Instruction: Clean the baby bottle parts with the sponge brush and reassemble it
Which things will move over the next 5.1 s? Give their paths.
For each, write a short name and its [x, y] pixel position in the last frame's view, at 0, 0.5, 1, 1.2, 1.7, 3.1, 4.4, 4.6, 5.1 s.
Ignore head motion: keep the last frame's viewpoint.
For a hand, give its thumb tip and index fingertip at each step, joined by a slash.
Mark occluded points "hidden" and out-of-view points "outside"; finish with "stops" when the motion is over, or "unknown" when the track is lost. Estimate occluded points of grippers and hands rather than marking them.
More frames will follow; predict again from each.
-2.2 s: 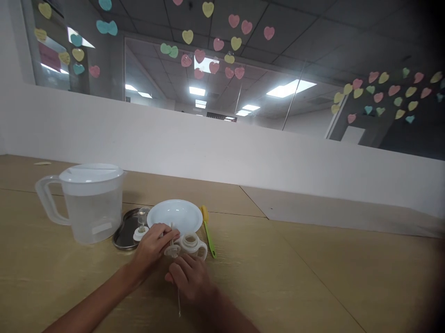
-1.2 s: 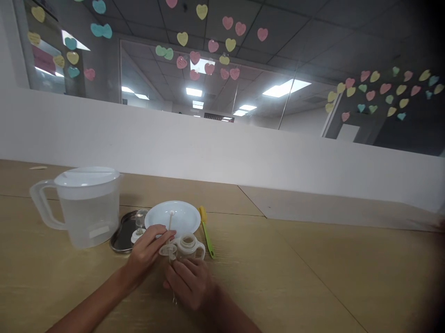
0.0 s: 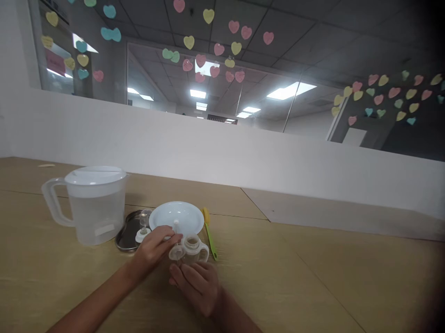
clear straw with disc and weight: [177, 251] [168, 237] [163, 220] [171, 222] [177, 218] [190, 225] [186, 257] stops
thin wire straw brush: [175, 270] [173, 269] [199, 242] [208, 231] [195, 223] [201, 227] [184, 222] stops
white screw collar ring: [143, 235] [143, 235] [143, 235] [143, 235] [143, 235] [143, 235] [142, 232] [152, 220] [181, 272]
left hand: [172, 242]/[181, 237] [166, 230]/[174, 224] [159, 215]/[167, 210] [167, 214]/[173, 215] [178, 218]/[175, 225] [196, 230]/[197, 235] [143, 222]/[139, 228] [149, 221]/[148, 220] [170, 270]/[174, 266]
right hand: [173, 277]/[171, 268] [167, 301]/[162, 290] unknown

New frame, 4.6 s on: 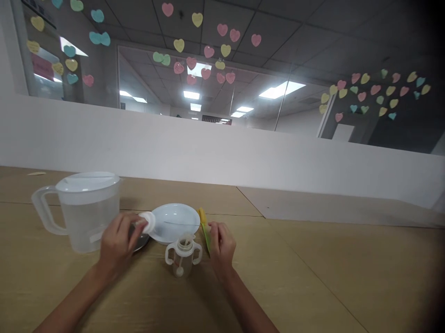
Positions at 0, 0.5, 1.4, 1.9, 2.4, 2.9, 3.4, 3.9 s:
white screw collar ring: [147, 223] [176, 271] [176, 271] [199, 248] [191, 244] [185, 240] stops
clear silicone nipple: hidden hidden [172, 264] [199, 237] [192, 235] [187, 233] stops
left hand: [144, 224]/[143, 222] [167, 271]/[171, 267] [165, 252]/[169, 258] [171, 254]/[173, 232] [179, 258]/[177, 232] [179, 256]/[178, 239] stops
right hand: [213, 227]/[205, 228] [169, 292]/[173, 249] [172, 285]/[177, 252] [196, 253]/[205, 237] unknown

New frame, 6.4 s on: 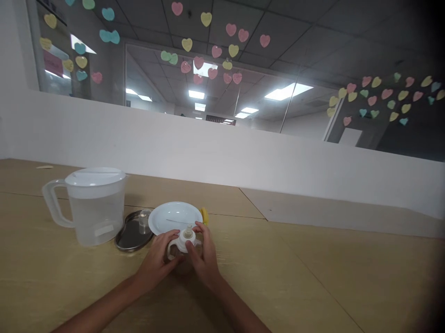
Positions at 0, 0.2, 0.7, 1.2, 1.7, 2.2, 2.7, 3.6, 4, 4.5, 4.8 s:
white screw collar ring: [187, 238] [186, 238] [186, 239] [187, 238] [186, 239] [187, 239] [186, 238] [186, 239] [188, 243] [186, 241] [185, 247]
clear plastic bottle cap: [143, 220] [143, 220] [143, 220] [145, 220] [141, 214] [188, 230] [187, 231] [187, 232] [189, 234] [185, 230] [184, 230]
left hand: [181, 255]/[180, 237] [181, 255]/[179, 235] [171, 246]/[172, 226] [146, 224]/[148, 211] [142, 216]/[141, 204] [182, 237]/[185, 221] [183, 241]/[185, 221] [182, 241]/[182, 220] [177, 252]/[174, 222] [178, 264]/[180, 236] [180, 269]/[182, 240]
right hand: [191, 241]/[196, 224] [191, 243]/[195, 224] [186, 243]/[196, 228] [187, 243]/[193, 230] [186, 244]/[191, 231] [186, 246]/[192, 228] [189, 244]/[190, 233] [189, 245]/[190, 235] [191, 241]/[194, 228] [184, 242]/[177, 223] [171, 242]/[178, 227]

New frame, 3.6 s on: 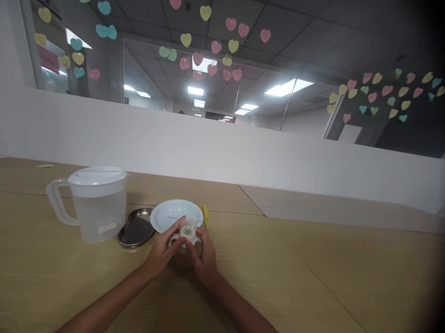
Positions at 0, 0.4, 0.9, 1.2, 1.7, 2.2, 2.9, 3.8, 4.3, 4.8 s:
clear plastic bottle cap: [188, 228] [191, 231] [187, 227] [186, 226] [188, 225] [188, 224] [190, 218] [182, 214] [169, 216] [169, 216]
left hand: [184, 237]/[184, 217] [180, 248]/[176, 219] [180, 259]/[182, 232] [182, 264]/[184, 237] stops
right hand: [190, 241]/[192, 231] [193, 237]/[196, 224] [186, 238]/[179, 220] [174, 238]/[180, 224] [176, 235]/[182, 224] [180, 229]/[184, 226] [182, 226]/[182, 214] [182, 212]/[179, 216] [181, 243]/[175, 231] [181, 226]/[188, 228]

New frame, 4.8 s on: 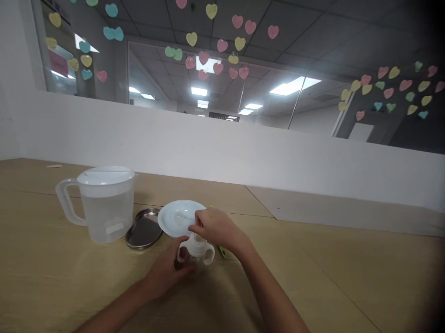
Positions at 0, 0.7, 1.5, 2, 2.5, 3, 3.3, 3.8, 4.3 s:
clear straw with disc and weight: hidden [198, 232] [184, 225] [193, 218] [190, 220] hidden hidden hidden hidden
white screw collar ring: [197, 243] [203, 215] [189, 213] [201, 208] [199, 210] [174, 231] stops
clear silicone nipple: hidden [206, 207] [192, 208] [205, 205] [202, 206] [178, 224] stops
left hand: [192, 266]/[189, 241] [192, 266]/[187, 234] [179, 242]/[184, 230] [178, 240]/[184, 233] [177, 239]/[184, 230] [176, 240]/[172, 218] stops
right hand: [190, 229]/[197, 231] [213, 205]/[203, 198] [195, 206]/[194, 205] [208, 202]/[205, 202] [205, 203]/[203, 202] [180, 222]/[178, 219] [179, 230]/[173, 225] [183, 229]/[175, 228] [183, 220]/[180, 220]

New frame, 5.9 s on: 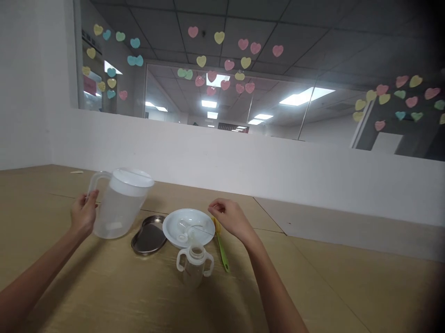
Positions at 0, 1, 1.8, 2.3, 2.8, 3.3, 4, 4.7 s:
clear plastic pitcher with white lid: [122, 203] [154, 214] [119, 197] [119, 202] [119, 208] stops
yellow sponge brush with green handle: [220, 243] [220, 243] [220, 243] [220, 243] [220, 243] [219, 240] [224, 229] [209, 228]
clear straw with disc and weight: [188, 229] [188, 229] [188, 229] [188, 229] [188, 229] [192, 224] [196, 218] [198, 196]
left hand: [97, 189]/[103, 193] [149, 181]/[149, 179] [89, 191]/[91, 198] unknown
right hand: [212, 209]/[208, 210] [219, 204]/[217, 200] [220, 203]/[218, 201] [218, 203]/[215, 204] [239, 223]/[235, 227] [222, 256]/[222, 248] [222, 247]/[221, 237] [218, 246]/[214, 234]

